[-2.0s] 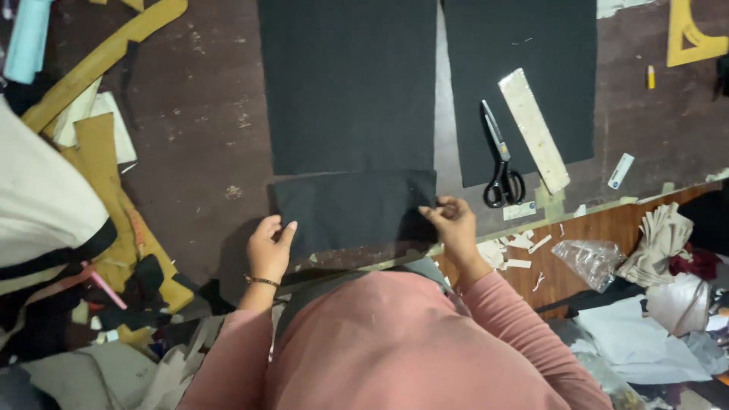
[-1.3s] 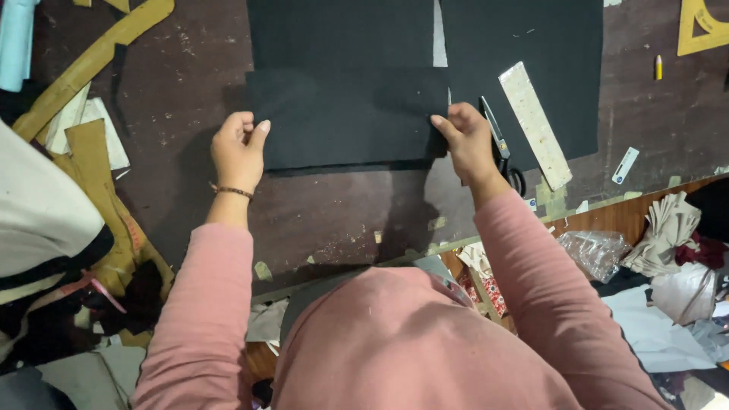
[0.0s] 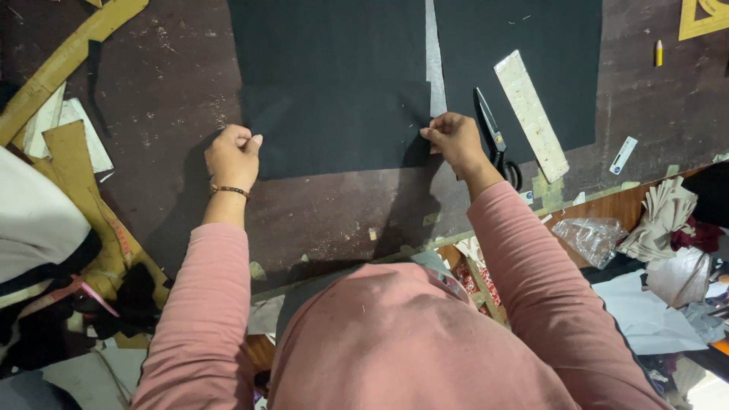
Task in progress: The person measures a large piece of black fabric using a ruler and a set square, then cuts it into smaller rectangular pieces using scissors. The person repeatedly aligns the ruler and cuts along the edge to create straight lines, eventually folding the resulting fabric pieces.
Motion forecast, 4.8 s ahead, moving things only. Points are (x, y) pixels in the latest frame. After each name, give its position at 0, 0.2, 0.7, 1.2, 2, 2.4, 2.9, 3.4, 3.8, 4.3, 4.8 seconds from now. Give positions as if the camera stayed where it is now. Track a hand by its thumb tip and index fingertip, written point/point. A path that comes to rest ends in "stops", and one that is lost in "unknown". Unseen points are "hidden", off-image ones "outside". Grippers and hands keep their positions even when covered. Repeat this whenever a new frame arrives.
small black fabric rectangle stack: (337, 128) (337, 129) (337, 129) (339, 129) (338, 131) (348, 129) (327, 188) (307, 215) (307, 217) (303, 216) (300, 214)
wide black fabric panel: (330, 51) (330, 51) (330, 51) (330, 51) (330, 51) (344, 52) (347, 106) (333, 157) (337, 159) (328, 157) (320, 155)
black-handled scissors: (498, 146) (498, 146) (498, 146) (498, 146) (498, 146) (498, 146) (501, 148) (456, 207) (431, 215) (430, 209) (410, 206)
left hand: (257, 138)/(250, 136) (257, 139)/(251, 136) (258, 141)/(250, 138) (258, 143)/(250, 138) (260, 147)/(253, 141) (309, 141)/(304, 116) (335, 197)/(328, 161) (366, 218)/(316, 188) (366, 217)/(319, 186) (366, 216)/(319, 185) (366, 216)/(326, 184)
right hand: (424, 131)/(428, 130) (425, 132)/(429, 130) (424, 135)/(430, 131) (424, 135)/(431, 130) (423, 135)/(430, 131) (437, 132)/(445, 128) (493, 194)/(513, 179) (478, 241)/(478, 226) (455, 247)/(455, 225) (456, 238)/(452, 219) (435, 236)/(436, 216)

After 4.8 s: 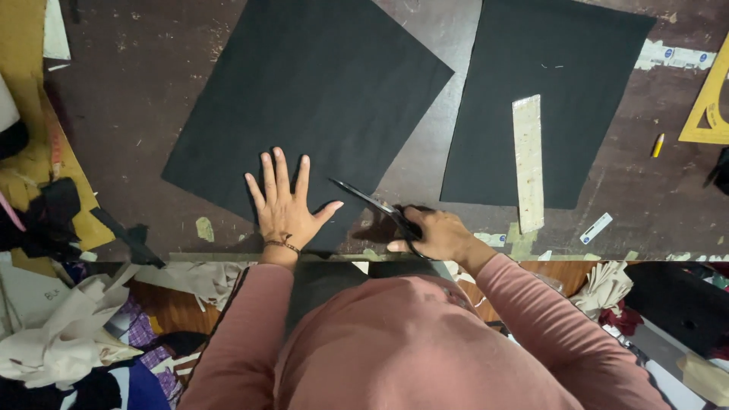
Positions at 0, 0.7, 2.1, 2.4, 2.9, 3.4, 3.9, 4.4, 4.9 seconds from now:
small black fabric rectangle stack: (268, 180) (267, 181) (259, 174) (258, 175) (255, 172) (253, 171) (252, 169) (254, 171) (271, 178)
wide black fabric panel: (310, 116) (301, 113) (287, 98) (280, 97) (273, 90) (267, 81) (265, 58) (309, 62) (309, 62)
black-handled scissors: (385, 210) (363, 197) (327, 174) (318, 169) (301, 159) (274, 145) (256, 131) (252, 129) (442, 189)
left hand: (338, 205)/(306, 156) (337, 203)/(291, 155) (312, 187)/(275, 148) (260, 150)/(220, 119) (261, 149)/(222, 118) (260, 148)/(221, 117) (260, 148)/(220, 118) (259, 150)/(220, 118) (207, 155)/(172, 134)
right hand: (401, 247)/(408, 227) (377, 234)/(387, 214) (340, 207)/(354, 190) (327, 203)/(345, 189) (301, 194)/(335, 181) (272, 180)/(312, 167) (288, 165)/(291, 152) (270, 172)/(293, 158) (417, 228)/(445, 224)

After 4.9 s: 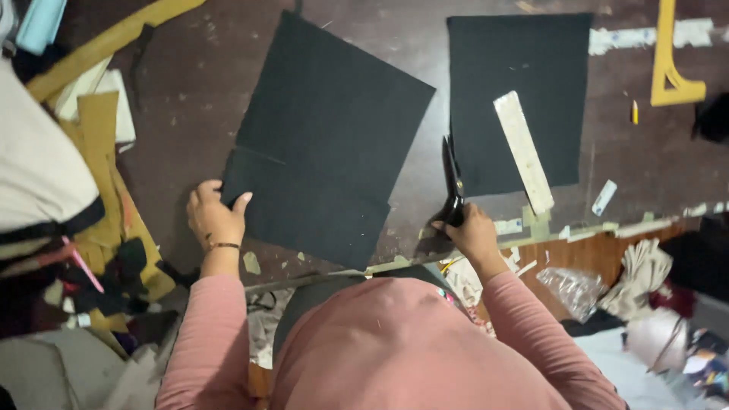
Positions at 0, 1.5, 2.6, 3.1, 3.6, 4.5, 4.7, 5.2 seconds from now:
small black fabric rectangle stack: (303, 207) (330, 124) (330, 135) (330, 139) (328, 138) (329, 136) (329, 137) (327, 142)
wide black fabric panel: (335, 108) (335, 108) (335, 108) (335, 108) (335, 108) (335, 108) (335, 108) (361, 75)
left hand: (247, 197)/(217, 185) (253, 92)/(243, 77) (252, 111)/(246, 106) (251, 112)/(246, 108) (249, 114)/(244, 109) (248, 114)/(244, 111) (248, 114)/(243, 110) (328, 151)/(309, 110)
right hand: (440, 225)/(464, 216) (398, 163)/(404, 156) (395, 167)/(399, 169) (395, 170)/(402, 171) (399, 169)/(403, 172) (398, 166)/(404, 171) (398, 167)/(404, 171) (385, 190)/(389, 177)

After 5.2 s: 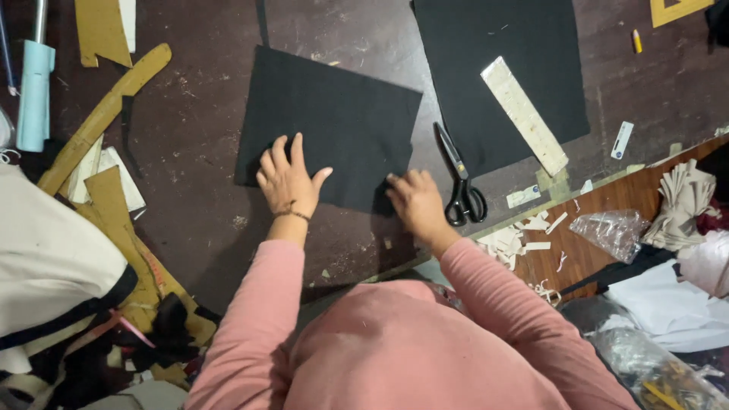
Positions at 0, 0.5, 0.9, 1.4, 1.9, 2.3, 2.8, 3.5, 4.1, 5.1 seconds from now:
small black fabric rectangle stack: (321, 163) (305, 186) (303, 181) (303, 179) (303, 180) (302, 180) (301, 179) (301, 181) stops
wide black fabric panel: (334, 100) (341, 132) (340, 132) (342, 132) (342, 131) (340, 131) stops
black-handled scissors: (460, 175) (461, 173) (459, 218) (432, 225) (428, 222) (421, 220) (415, 217) (390, 199) (374, 187) (343, 168)
left hand: (324, 171)/(296, 137) (375, 218)/(340, 179) (381, 210)/(346, 178) (380, 209)/(350, 177) (380, 208)/(357, 177) (380, 208)/(357, 177) (380, 208)/(348, 177) (380, 208)/(345, 177) (316, 165)/(289, 140) (316, 164)/(289, 139)
right hand: (389, 194)/(389, 181) (458, 218)/(477, 205) (475, 252)/(472, 236) (440, 259)/(446, 243) (436, 255)/(447, 247) (439, 253)/(444, 242) (421, 244)/(437, 237) (407, 231)/(419, 220) (374, 217)/(400, 211) (346, 197)/(373, 190)

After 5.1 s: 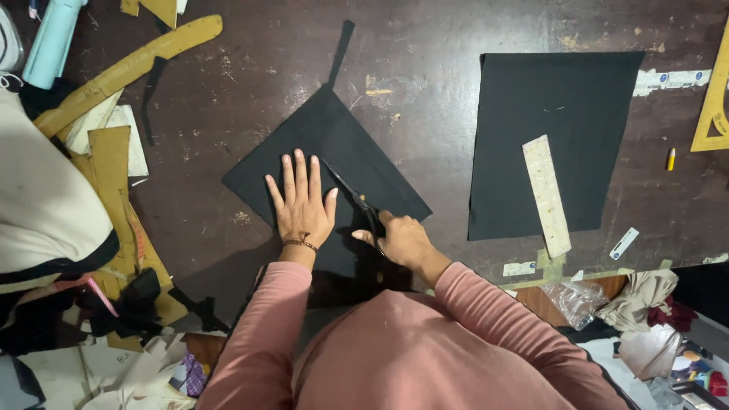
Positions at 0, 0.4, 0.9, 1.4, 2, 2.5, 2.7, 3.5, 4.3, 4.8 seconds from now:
small black fabric rectangle stack: (311, 203) (310, 201) (311, 202) (311, 201) (313, 211) (313, 211) (321, 219) (314, 256) (310, 247) (310, 247)
wide black fabric panel: (364, 166) (362, 161) (362, 161) (362, 156) (366, 157) (151, 54) stops
long black fabric panel: (550, 145) (550, 145) (550, 145) (550, 145) (550, 145) (550, 145) (550, 145) (550, 145) (557, 148) (565, 153)
black-handled scissors: (361, 203) (352, 192) (335, 177) (327, 163) (448, 222) (418, 197) (391, 165) (392, 157) stops
white ruler: (547, 196) (547, 196) (547, 196) (547, 196) (547, 196) (547, 196) (547, 196) (582, 223) outside outside
left hand: (335, 190)/(316, 157) (334, 190)/(314, 157) (334, 190)/(314, 158) (332, 192)/(312, 158) (330, 96)/(315, 84) (223, 163)/(194, 143) (267, 196)/(236, 167) (290, 265)/(268, 251) (499, 235)/(497, 233) (504, 238)/(501, 236)
right hand: (355, 234)/(382, 230) (345, 224)/(374, 222) (350, 212)/(357, 203) (349, 200)/(351, 191) (432, 254)/(456, 257) (405, 233)/(432, 225) (386, 210)/(404, 195) (555, 223)/(574, 215) (599, 225)/(602, 226) (603, 217)/(595, 209)

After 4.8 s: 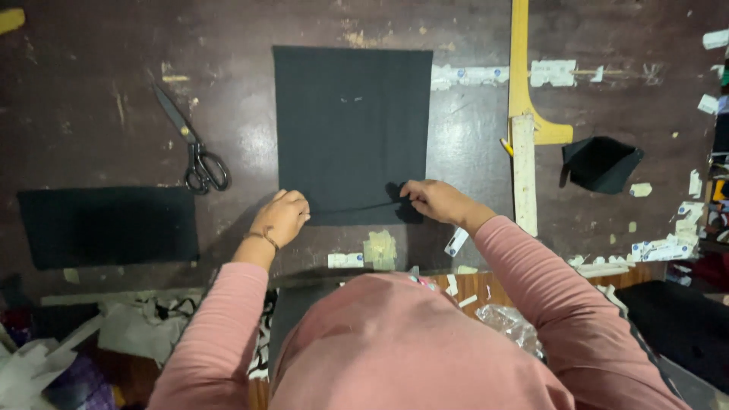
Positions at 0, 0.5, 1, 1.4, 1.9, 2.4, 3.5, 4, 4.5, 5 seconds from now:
small black fabric rectangle stack: (111, 227) (111, 227) (111, 227) (111, 227) (111, 227) (104, 216) (81, 228) (76, 229) (83, 230) (93, 228)
long black fabric panel: (353, 134) (351, 68) (352, 91) (338, 74) (324, 82) (295, 149) stops
left hand: (304, 218)/(303, 216) (312, 122)/(315, 101) (305, 225)/(298, 203) (302, 244)/(292, 212) (284, 237)/(277, 223) (189, 235)/(179, 231) (142, 228)/(147, 230) (131, 229)/(133, 229) (133, 232)/(139, 231) (143, 234)/(145, 224)
right hand: (413, 204)/(406, 195) (419, 97)/(414, 92) (368, 168)/(376, 166) (346, 23)/outside (315, 75)/(310, 65) (195, 192)/(183, 184) (131, 239)/(143, 223) (126, 235)/(137, 224) (127, 233)/(140, 228) (135, 227)/(141, 219)

